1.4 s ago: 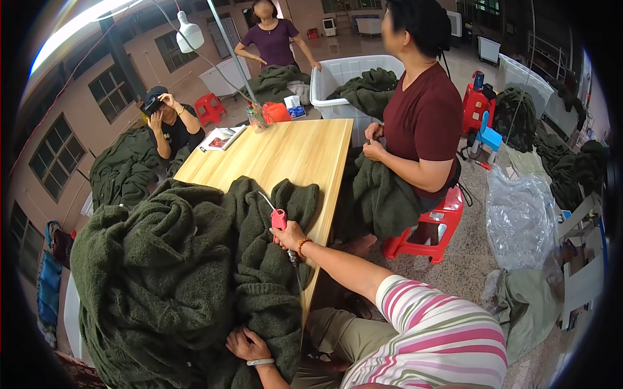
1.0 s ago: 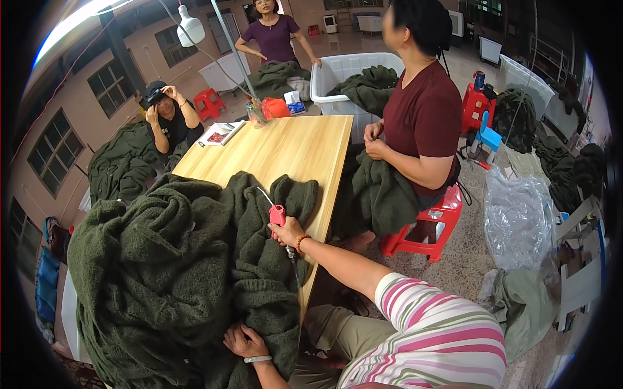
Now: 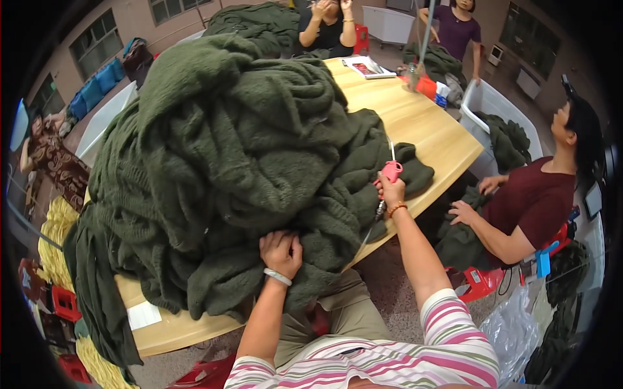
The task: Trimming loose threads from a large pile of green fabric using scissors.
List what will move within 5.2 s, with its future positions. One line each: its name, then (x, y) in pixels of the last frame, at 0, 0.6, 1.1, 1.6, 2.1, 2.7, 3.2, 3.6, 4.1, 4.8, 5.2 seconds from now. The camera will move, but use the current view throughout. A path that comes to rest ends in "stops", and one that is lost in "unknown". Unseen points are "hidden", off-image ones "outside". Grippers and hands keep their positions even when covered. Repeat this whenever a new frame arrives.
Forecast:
pink air blow gun: (391, 173) (390, 173) (387, 170) (382, 170) (384, 167) (383, 168) (383, 168) (357, 162) stops

